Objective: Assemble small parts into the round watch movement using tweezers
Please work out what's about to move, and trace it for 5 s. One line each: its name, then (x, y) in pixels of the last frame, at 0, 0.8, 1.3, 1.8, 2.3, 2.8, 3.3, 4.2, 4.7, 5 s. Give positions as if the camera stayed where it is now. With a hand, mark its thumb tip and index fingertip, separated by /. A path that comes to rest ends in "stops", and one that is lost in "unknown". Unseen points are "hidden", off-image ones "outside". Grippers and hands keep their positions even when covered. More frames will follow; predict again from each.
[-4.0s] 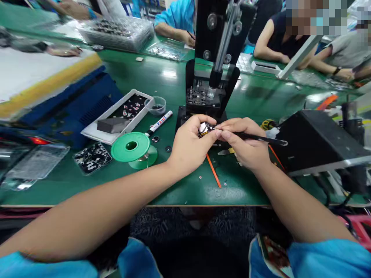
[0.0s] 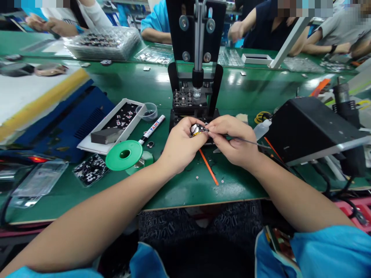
black tweezers: (235, 138) (241, 123) (231, 125) (233, 124) (234, 125) (237, 122) (238, 122) (237, 128) (236, 133) (238, 132)
left hand: (211, 135)/(204, 128) (214, 137)/(206, 128) (213, 136)/(205, 128) (210, 136)/(204, 129) (213, 135)/(202, 124) (212, 133)/(203, 121) (213, 132)/(203, 120) (209, 130)/(204, 124) stops
right hand: (209, 133)/(208, 137) (213, 124)/(215, 127) (208, 128)/(211, 128) (206, 127)/(212, 129) (207, 126)/(212, 131) (206, 125)/(212, 129) (210, 125)/(214, 126) (210, 129)/(211, 129) (208, 133)/(209, 133) (209, 132)/(209, 133)

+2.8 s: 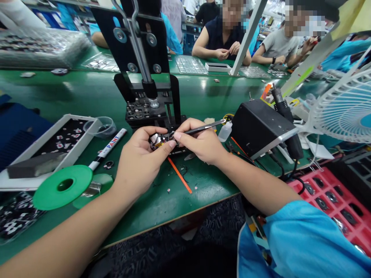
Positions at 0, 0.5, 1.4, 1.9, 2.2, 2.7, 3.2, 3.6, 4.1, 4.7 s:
black tweezers: (198, 129) (198, 129) (196, 136) (195, 141) (197, 139) stops
right hand: (167, 136)/(176, 138) (168, 136)/(177, 135) (171, 140)/(172, 139) (169, 144)/(168, 144) (171, 142)/(169, 144) (168, 145)/(167, 145) (170, 144)/(172, 145) (170, 144)/(171, 145) (170, 144)/(172, 145) (171, 144)/(174, 145)

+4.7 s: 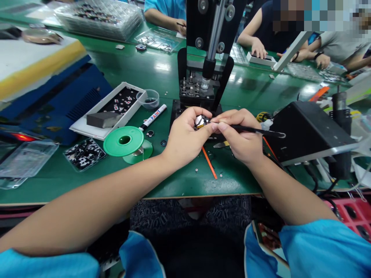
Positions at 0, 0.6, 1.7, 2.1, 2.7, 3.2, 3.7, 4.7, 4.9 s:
left hand: (227, 125)/(211, 118) (227, 126)/(211, 119) (218, 128)/(212, 121) (222, 126)/(211, 121) (218, 124)/(209, 119) (222, 128)/(210, 117) stops

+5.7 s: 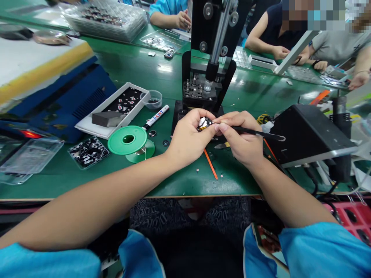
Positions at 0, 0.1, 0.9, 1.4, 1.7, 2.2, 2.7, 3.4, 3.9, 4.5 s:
round watch movement: (205, 124) (204, 122) (204, 123) (204, 123) (204, 123) (206, 123) (210, 129) (214, 134) (214, 134) (210, 128)
black tweezers: (248, 130) (249, 131) (246, 131) (246, 131) (246, 132) (246, 127) (238, 134) (234, 137) (241, 134) (246, 129)
left hand: (221, 128)/(214, 120) (224, 128)/(214, 119) (231, 127)/(213, 121) (227, 126)/(212, 121) (231, 126)/(213, 119) (217, 130)/(212, 118) (210, 133)/(217, 126) (210, 137)/(217, 131) (214, 137)/(219, 130) (220, 135)/(218, 125)
right hand: (219, 127)/(222, 129) (220, 127)/(224, 129) (217, 128)/(220, 129) (217, 127)/(220, 128) (217, 127)/(220, 128) (221, 120)/(218, 118) (215, 129)/(212, 132) (219, 137)/(219, 140) (219, 135)/(220, 138) (218, 132)/(222, 134)

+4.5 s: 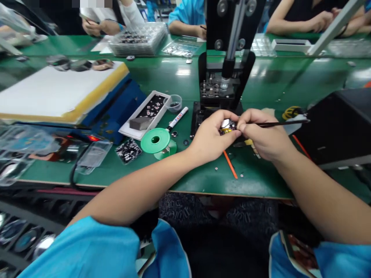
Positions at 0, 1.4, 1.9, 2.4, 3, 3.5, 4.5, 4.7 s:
round watch movement: (228, 126) (226, 124) (227, 126) (230, 130) (228, 126) (227, 121) (224, 121) (223, 121)
black tweezers: (270, 124) (265, 124) (262, 126) (250, 135) (265, 125) (278, 98) (274, 120) (272, 123)
left hand: (239, 132)/(237, 121) (238, 132)/(235, 119) (236, 133)/(235, 121) (225, 136)/(236, 123) (239, 134)/(236, 122) (246, 125)/(231, 115) (239, 123)/(231, 117) (238, 122)/(230, 117)
right hand: (238, 129)/(242, 131) (235, 125)/(238, 128) (233, 128)/(235, 130) (236, 135)/(238, 137) (236, 127)/(239, 127) (249, 105)/(249, 104) (239, 124)/(245, 122) (238, 123)/(246, 125)

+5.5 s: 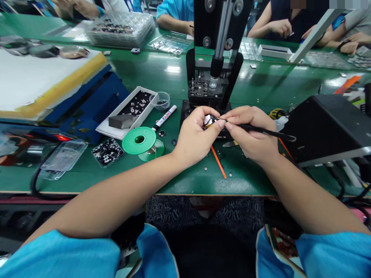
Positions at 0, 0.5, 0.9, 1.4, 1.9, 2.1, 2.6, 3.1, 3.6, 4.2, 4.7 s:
black tweezers: (255, 128) (257, 126) (253, 123) (253, 128) (254, 137) (250, 141) (249, 129) (256, 124) (254, 126) (269, 121) (252, 116)
left hand: (231, 120)/(219, 118) (228, 122)/(219, 113) (223, 121)/(217, 111) (227, 121)/(218, 111) (222, 119)/(219, 112) (221, 117)/(219, 113) (221, 119)/(217, 113) (218, 120)/(217, 113) (217, 122)/(217, 113) (219, 123)/(214, 112) (220, 119)/(220, 110)
right hand: (225, 125)/(229, 129) (226, 124)/(232, 127) (224, 123)/(226, 120) (227, 123)/(222, 121) (227, 125)/(219, 128) (227, 127)/(217, 129) (231, 120)/(223, 122) (229, 121)/(230, 121) (227, 124)/(226, 124) (241, 113)/(238, 116) (227, 130)/(226, 123)

